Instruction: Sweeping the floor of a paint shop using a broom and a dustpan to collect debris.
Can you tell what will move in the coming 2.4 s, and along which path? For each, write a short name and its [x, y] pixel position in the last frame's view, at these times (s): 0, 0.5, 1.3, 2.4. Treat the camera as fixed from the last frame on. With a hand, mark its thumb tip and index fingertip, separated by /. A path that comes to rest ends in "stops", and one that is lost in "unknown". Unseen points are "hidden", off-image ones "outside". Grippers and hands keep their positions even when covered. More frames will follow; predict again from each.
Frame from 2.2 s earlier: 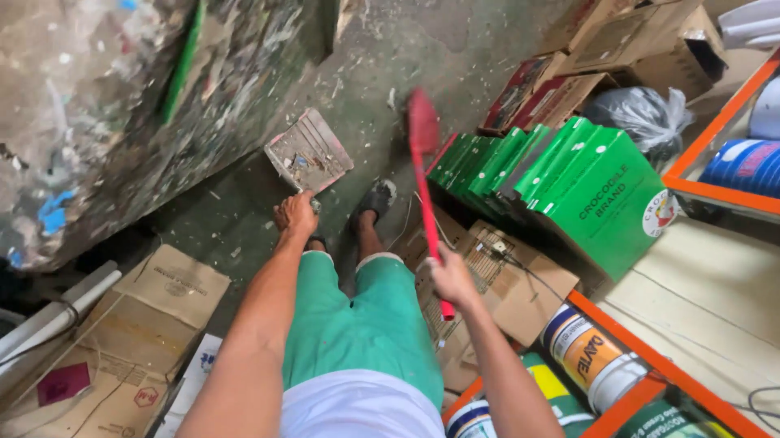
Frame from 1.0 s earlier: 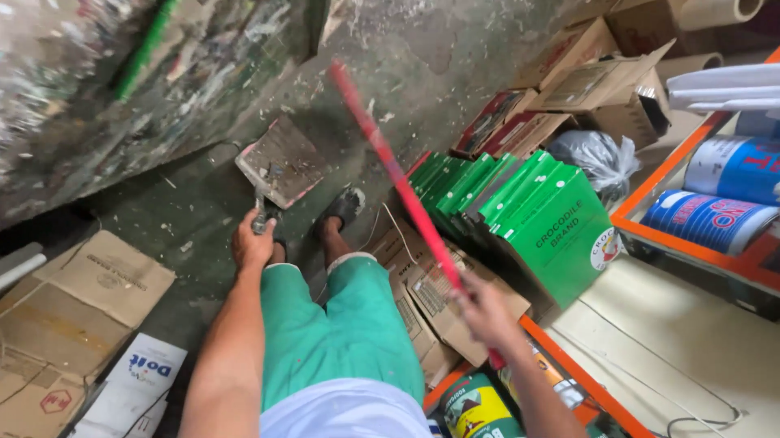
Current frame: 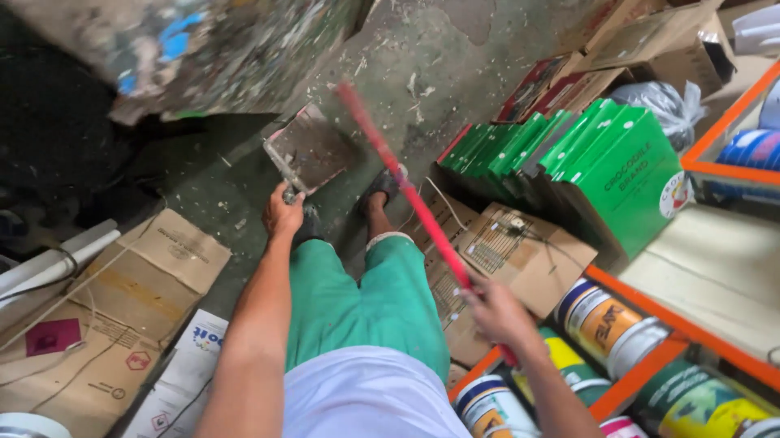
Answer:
red broom: [411, 197] [339, 222] [305, 225] [334, 256]
long-handled dustpan: [307, 152] [272, 168] [251, 184] [235, 197]
left hand: [301, 193]/[288, 181] [280, 215]/[272, 201] [246, 225]/[238, 212] [242, 240]/[233, 227]
right hand: [462, 302]/[462, 278] [347, 295]/[354, 282] [341, 312]/[346, 307] [399, 353]/[399, 326]

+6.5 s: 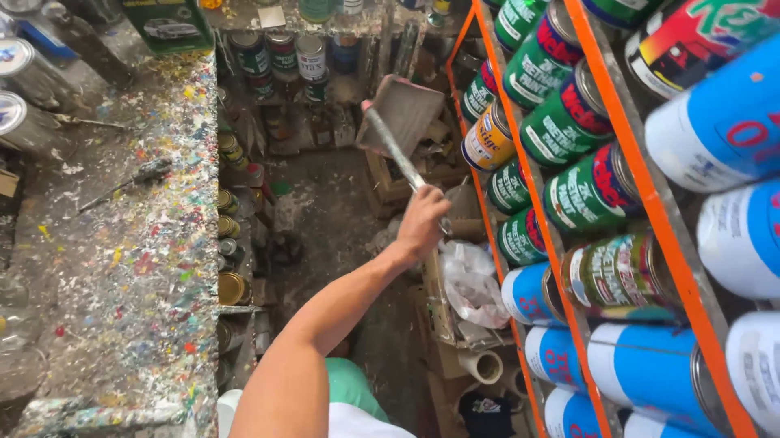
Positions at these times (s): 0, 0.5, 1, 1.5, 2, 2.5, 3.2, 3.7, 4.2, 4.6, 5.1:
red broom: hidden hidden [390, 307] [341, 171] [357, 206] [311, 195] [364, 286] [344, 379] [334, 410] outside outside
long-handled dustpan: [400, 118] [334, 219] [301, 256] [287, 270] [294, 336] outside outside outside outside outside outside
left hand: [447, 217]/[446, 214] [350, 245]/[356, 237] [305, 260]/[307, 252] [304, 298]/[298, 298] [322, 423]/[317, 433] outside outside outside outside outside outside

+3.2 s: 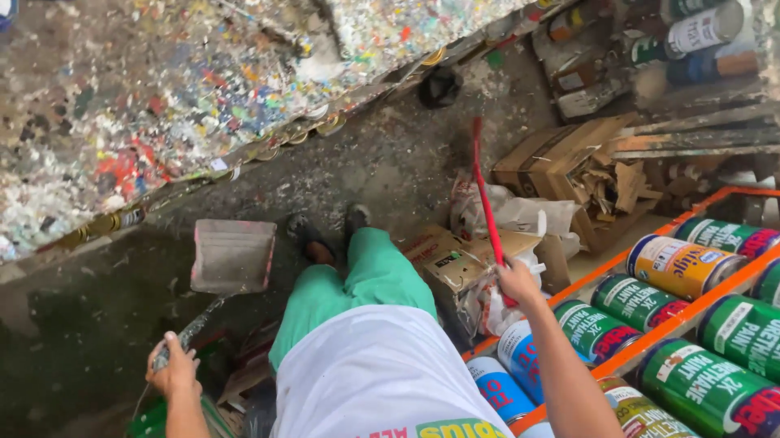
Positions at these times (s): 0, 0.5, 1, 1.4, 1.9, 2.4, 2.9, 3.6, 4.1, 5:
red broom: [485, 201] [390, 215] [351, 215] [298, 248] [243, 266] [124, 331] [115, 324] [209, 278] [170, 303] [262, 285]
long-handled dustpan: [233, 258] [189, 309] [157, 376] [112, 364] outside outside outside [214, 434] [320, 394] [357, 361]
left hand: [167, 329]/[169, 336] [148, 431]/[153, 435] outside [129, 423]/[153, 412] outside outside outside outside [448, 400]/[448, 385] [464, 361]/[467, 341]
right hand: [500, 267]/[497, 253] [457, 271]/[449, 253] [390, 244]/[388, 250] [365, 261]/[366, 251] [273, 277]/[277, 272] [173, 320]/[179, 301] [131, 293]/[138, 299] [181, 236]/[190, 234] [169, 232]/[168, 240] [223, 238]/[229, 238]

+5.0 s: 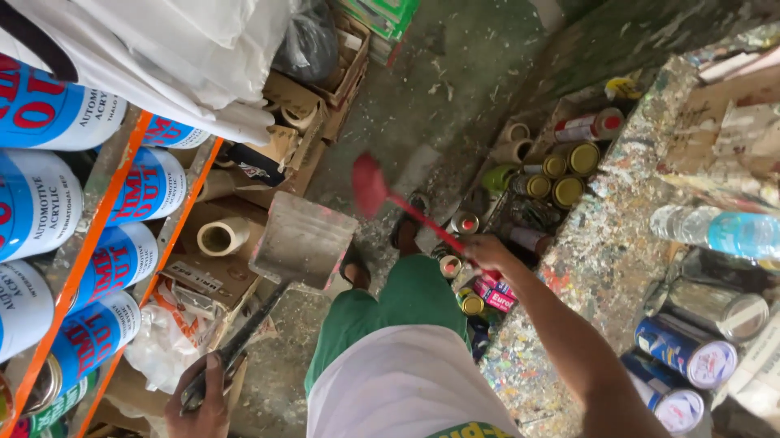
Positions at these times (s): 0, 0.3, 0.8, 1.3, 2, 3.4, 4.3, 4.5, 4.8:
red broom: [411, 212] [447, 163] [469, 85] [513, 145] outside outside outside outside outside
long-handled dustpan: [302, 242] [301, 230] [361, 195] [441, 122] outside outside outside stops
left hand: [213, 356]/[221, 363] [211, 358]/[219, 363] [273, 290]/[274, 296] [362, 191]/[359, 202] [477, 8]/[447, 37] outside stops
right hand: [466, 249]/[458, 243] [483, 225]/[474, 223] [502, 134]/[495, 131] [578, 180]/[560, 175] [629, 45]/[620, 43] outside outside outside outside

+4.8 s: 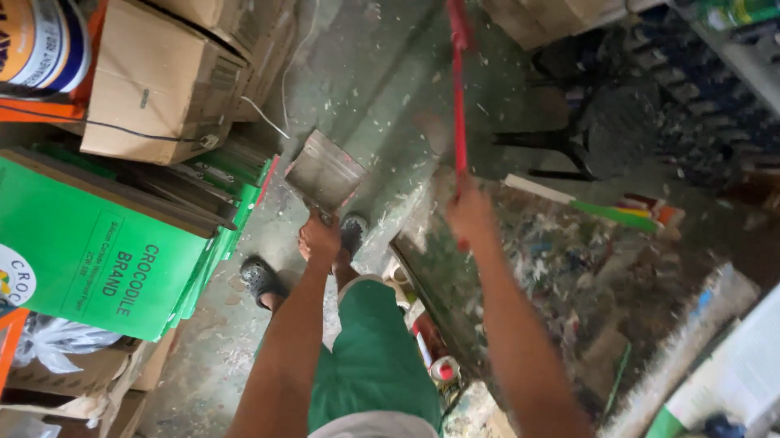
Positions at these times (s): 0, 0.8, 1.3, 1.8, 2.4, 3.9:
red broom: [459, 103] [420, 83] [380, 199] [368, 209] [395, 236] [341, 288]
long-handled dustpan: [324, 174] [301, 181] [295, 184] [285, 202] [264, 239] [233, 308]
left hand: [333, 216]/[321, 215] [324, 220]/[317, 223] [315, 228]/[309, 228] [316, 247]/[307, 242] [293, 280]/[284, 275] [251, 336]/[238, 340]
right hand: [454, 199]/[462, 178] [444, 164]/[445, 147] [468, 305]/[457, 282] [410, 307]/[418, 300] [416, 327]/[420, 310] [368, 371]/[369, 361]

